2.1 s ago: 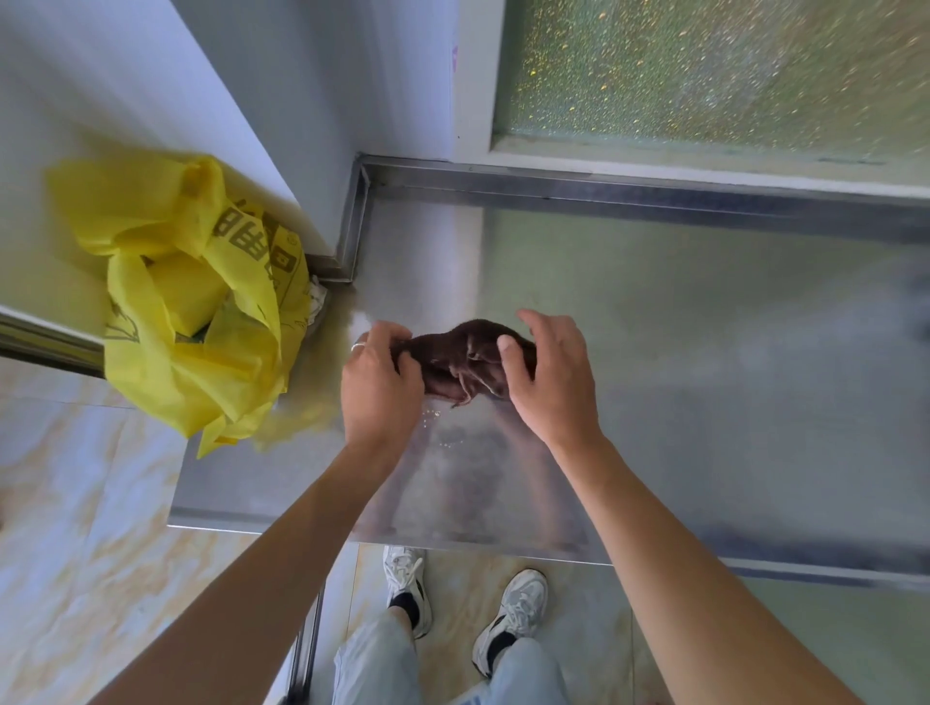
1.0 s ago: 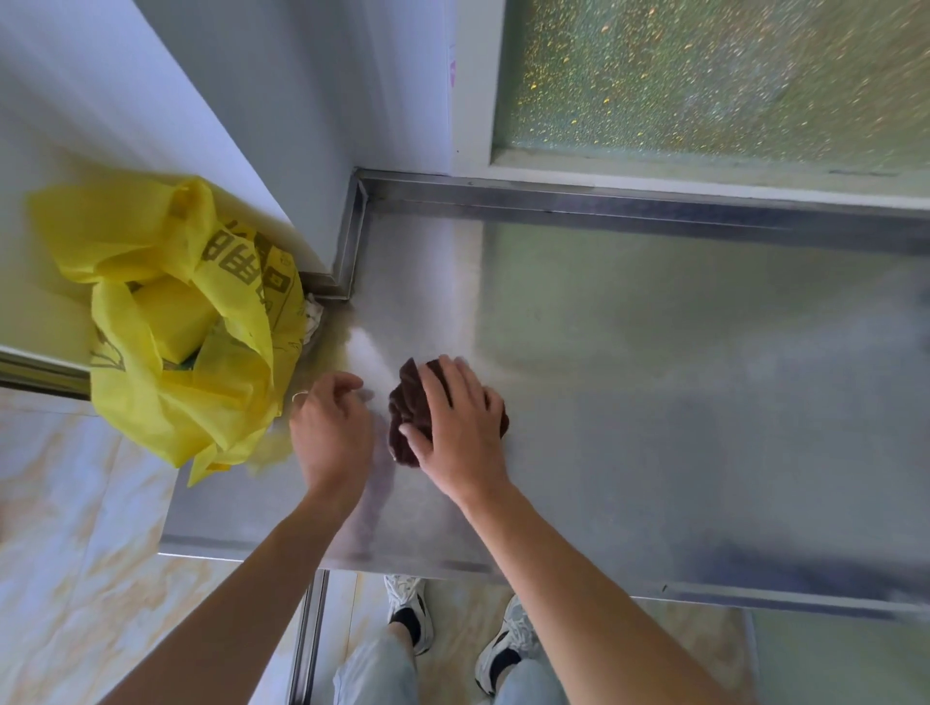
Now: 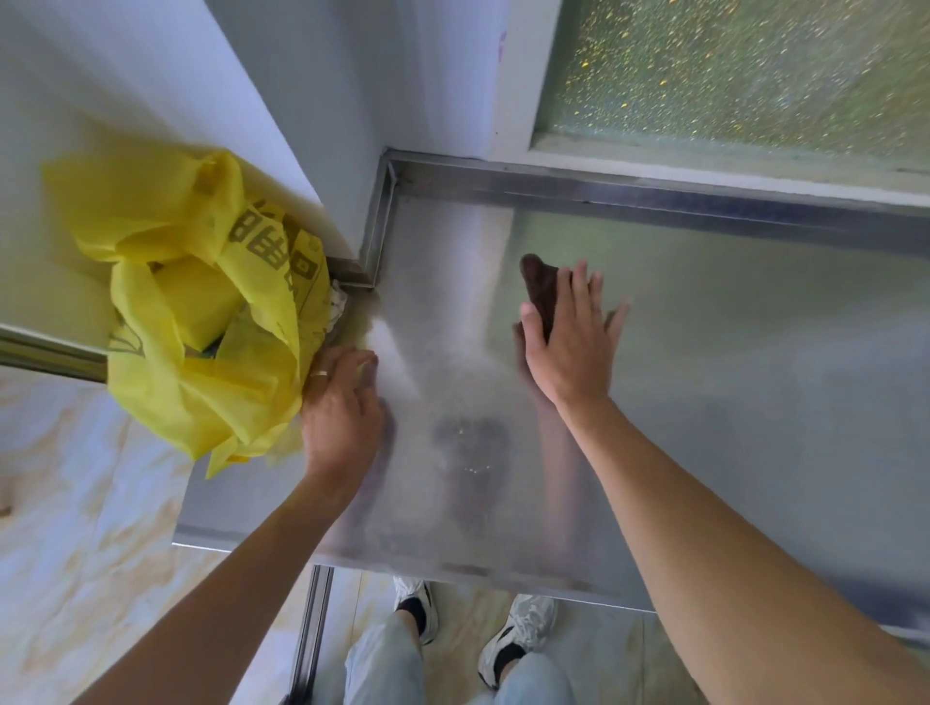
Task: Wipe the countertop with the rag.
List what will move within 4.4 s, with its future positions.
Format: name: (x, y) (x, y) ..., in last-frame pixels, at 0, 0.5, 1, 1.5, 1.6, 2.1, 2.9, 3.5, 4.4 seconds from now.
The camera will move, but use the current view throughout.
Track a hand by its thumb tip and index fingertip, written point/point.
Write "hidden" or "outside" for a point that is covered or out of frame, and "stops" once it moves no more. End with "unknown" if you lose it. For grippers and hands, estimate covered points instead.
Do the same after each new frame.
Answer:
dark brown rag: (546, 298) (346, 392) (479, 449) (738, 499) (746, 505) (596, 472) (331, 467) (616, 489) outside
left hand: (364, 377)/(372, 367) (337, 429)/(334, 396) (401, 490)/(424, 457) (497, 523)/(521, 486) (506, 520)/(526, 485) (425, 512)/(437, 463) (294, 468)/(308, 442) (514, 491)/(523, 457) (769, 573)/(780, 540)
right hand: (534, 304)/(568, 273) (349, 419)/(361, 377) (500, 478)/(488, 433) (763, 530)/(769, 498) (772, 537)/(781, 508) (587, 506)/(611, 478) (322, 494)/(308, 466) (640, 516)/(627, 483) outside

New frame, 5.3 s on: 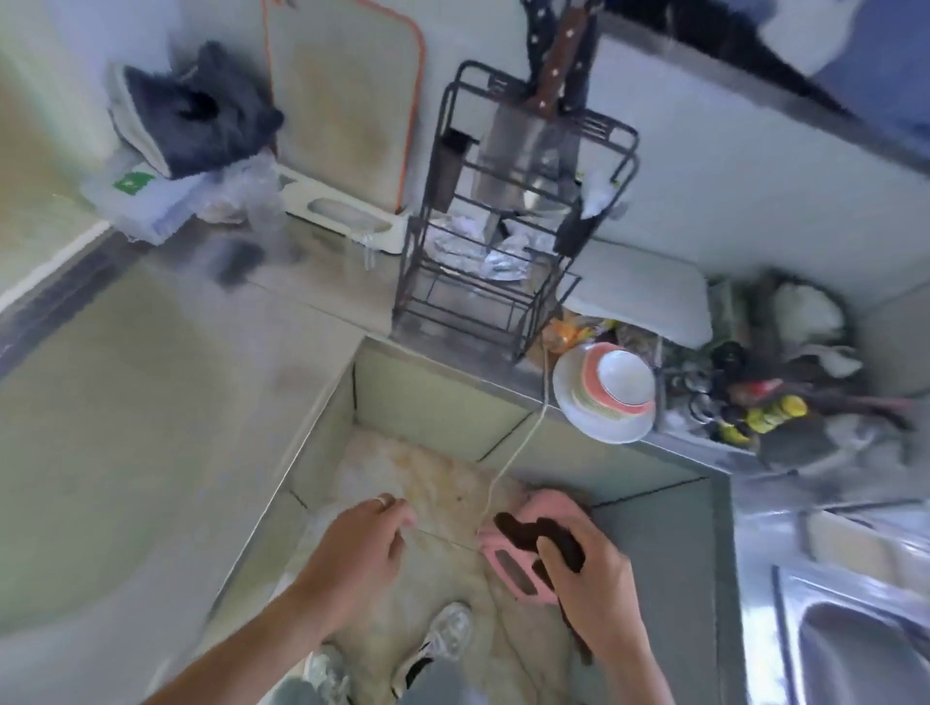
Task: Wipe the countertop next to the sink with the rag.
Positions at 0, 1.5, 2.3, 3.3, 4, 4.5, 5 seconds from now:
dark brown rag: (543, 544) outside outside outside outside outside outside
left hand: (390, 531)/(411, 524) outside outside outside outside outside outside
right hand: (543, 546)/(541, 529) outside outside outside outside outside outside

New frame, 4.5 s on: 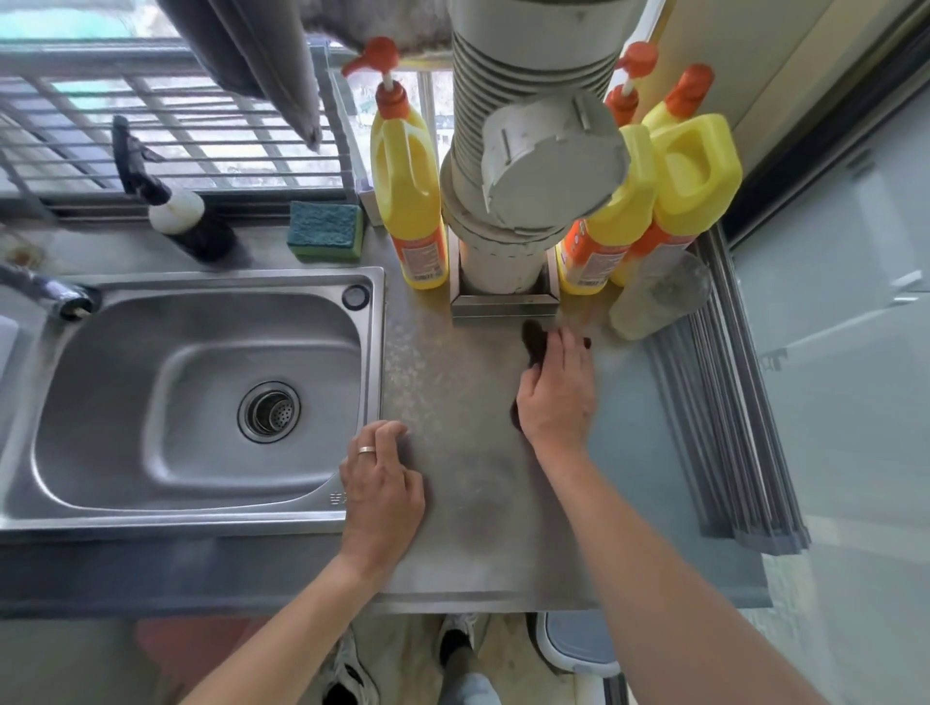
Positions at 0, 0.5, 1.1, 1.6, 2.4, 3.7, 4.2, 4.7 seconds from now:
dark brown rag: (539, 349) (391, 394) (657, 427) (428, 446) (654, 527) (186, 563) (11, 591) outside
left hand: (399, 482)/(407, 436) (377, 473)/(384, 418) (410, 510)/(430, 454) (368, 507)/(384, 452) (388, 528)/(412, 480) (118, 596)/(136, 541) outside outside
right hand: (536, 367)/(553, 336) (397, 416)/(393, 374) (646, 451)/(677, 416) (426, 497)/(428, 436) (664, 571)/(667, 513) (192, 613)/(196, 550) (30, 603)/(16, 565) outside

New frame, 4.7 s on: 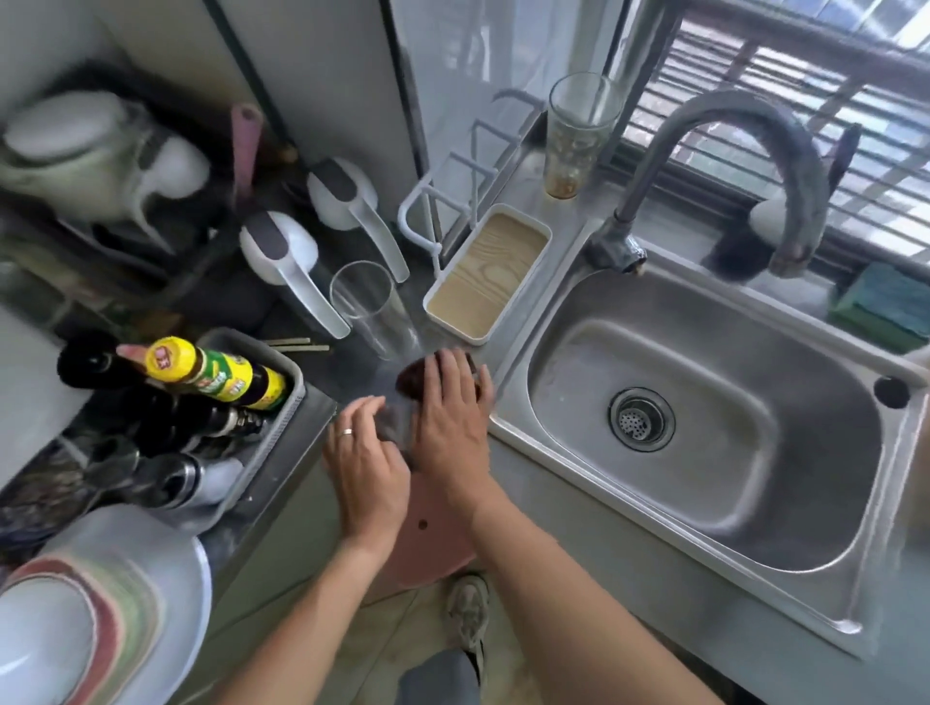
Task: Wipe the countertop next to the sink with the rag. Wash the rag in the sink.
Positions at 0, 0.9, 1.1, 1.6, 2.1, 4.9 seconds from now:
dark brown rag: (421, 381) (454, 381) (446, 436) (482, 417) (535, 462) (660, 373)
left hand: (376, 449)/(383, 404) (387, 438)/(396, 406) (405, 440)/(410, 409) (453, 437)/(455, 407) (497, 429)/(502, 398) (648, 239)/(639, 215)
right hand: (409, 401)/(433, 364) (460, 396)/(456, 369) (457, 464)/(438, 441) (493, 448)/(475, 402) (549, 454)/(521, 448) (687, 321)/(650, 330)

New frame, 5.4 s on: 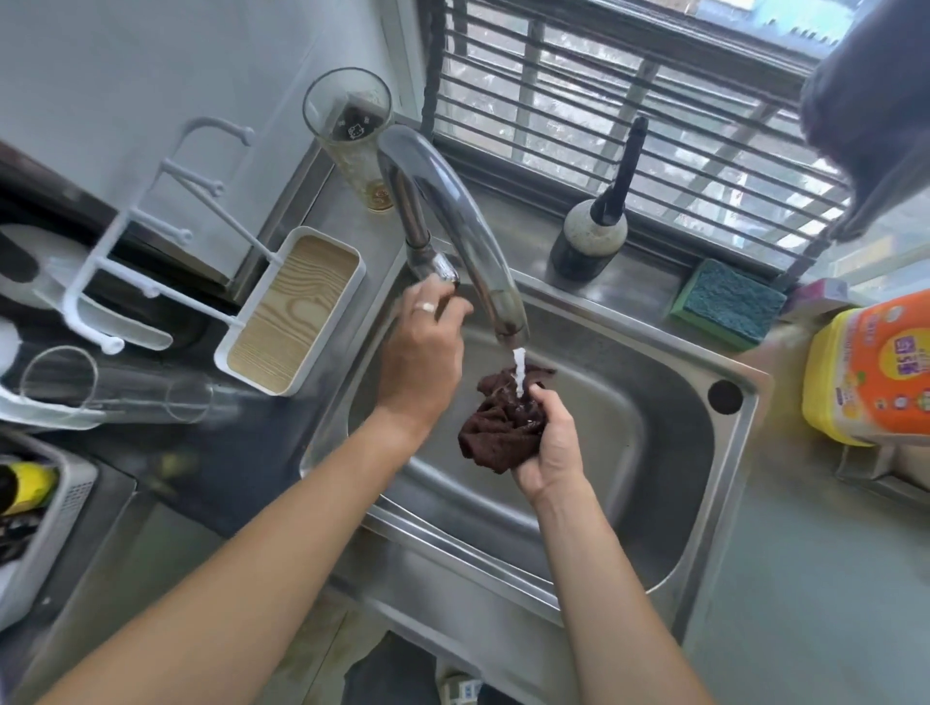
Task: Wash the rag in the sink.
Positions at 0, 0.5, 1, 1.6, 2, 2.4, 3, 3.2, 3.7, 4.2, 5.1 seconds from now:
dark brown rag: (503, 422) (522, 435) (513, 426) (518, 422) (516, 414) (510, 410) (510, 412) (511, 430) (516, 410) (508, 437) (507, 422)
left hand: (439, 323)/(451, 308) (517, 448)/(529, 444) (502, 393)/(515, 403) (509, 403)/(508, 406) (497, 370)/(518, 401) (498, 400)/(485, 394) (491, 380)/(531, 405) (509, 381)/(528, 406) (487, 384)/(529, 407) (504, 391)/(513, 416) (501, 368)/(498, 385)
right hand: (526, 388)/(493, 387) (536, 403)/(538, 403) (555, 388)/(521, 394) (558, 368)/(554, 382) (505, 387)/(520, 413) (528, 372)/(547, 380) (519, 380)/(515, 397) (537, 377)/(522, 397) (502, 389)/(510, 397) (512, 386)/(505, 410) (530, 374)/(518, 400)

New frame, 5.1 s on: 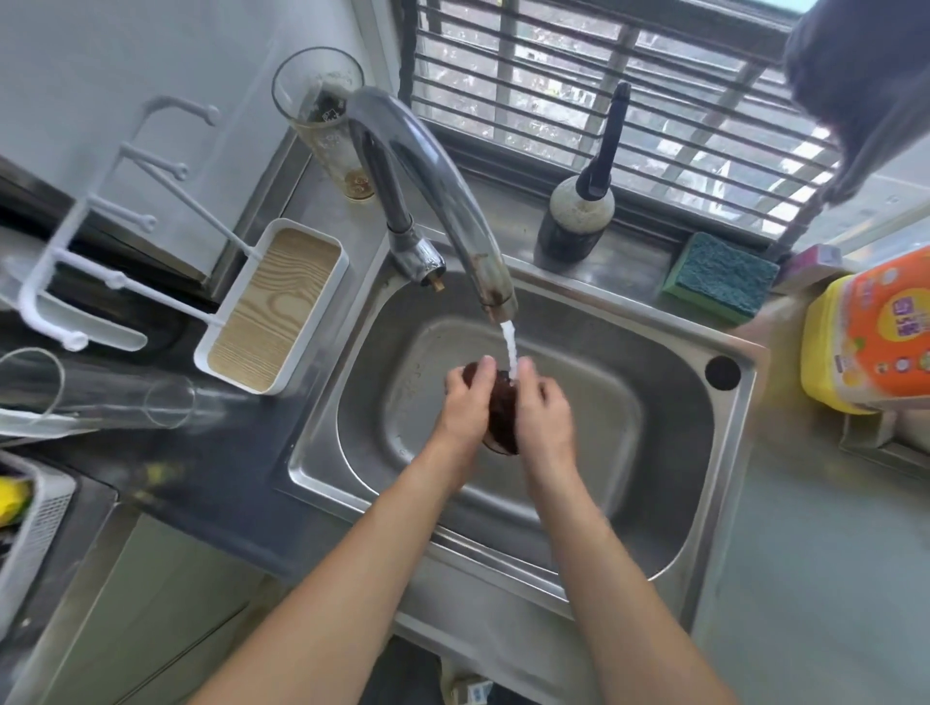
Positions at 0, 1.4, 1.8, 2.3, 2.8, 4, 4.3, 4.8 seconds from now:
dark brown rag: (501, 410) (523, 393) (495, 403) (503, 396) (509, 410) (478, 385) (517, 402) (504, 405)
left hand: (493, 354)/(491, 373) (528, 357)/(534, 384) (490, 345)/(504, 378) (506, 360)/(510, 376) (511, 368)/(527, 393) (456, 324)/(471, 346) (513, 361)/(518, 397) (501, 353)/(502, 390)
right hand: (522, 358)/(512, 387) (546, 333)/(539, 349) (508, 357)/(499, 385) (515, 350)/(515, 374) (527, 345)/(519, 364) (491, 381)/(494, 409) (542, 343)/(526, 362) (525, 360)/(516, 386)

